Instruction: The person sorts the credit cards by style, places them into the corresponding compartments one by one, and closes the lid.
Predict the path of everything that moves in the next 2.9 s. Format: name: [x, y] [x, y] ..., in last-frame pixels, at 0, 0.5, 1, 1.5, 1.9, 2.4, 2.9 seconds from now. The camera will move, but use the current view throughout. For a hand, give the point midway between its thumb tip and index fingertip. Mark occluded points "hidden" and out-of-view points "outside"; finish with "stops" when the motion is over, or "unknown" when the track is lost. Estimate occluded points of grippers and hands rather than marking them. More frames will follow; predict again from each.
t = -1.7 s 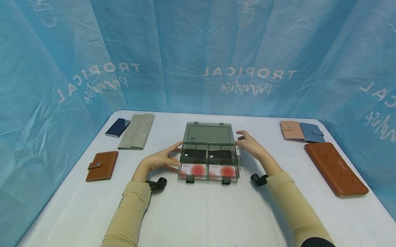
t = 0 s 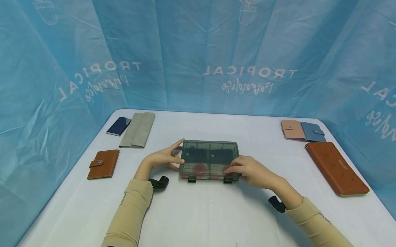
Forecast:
left hand: [180, 149] [181, 150] [181, 150] [181, 150] [181, 149] [188, 152] unknown
right hand: [228, 173] [222, 185] [221, 183] [220, 171] stops

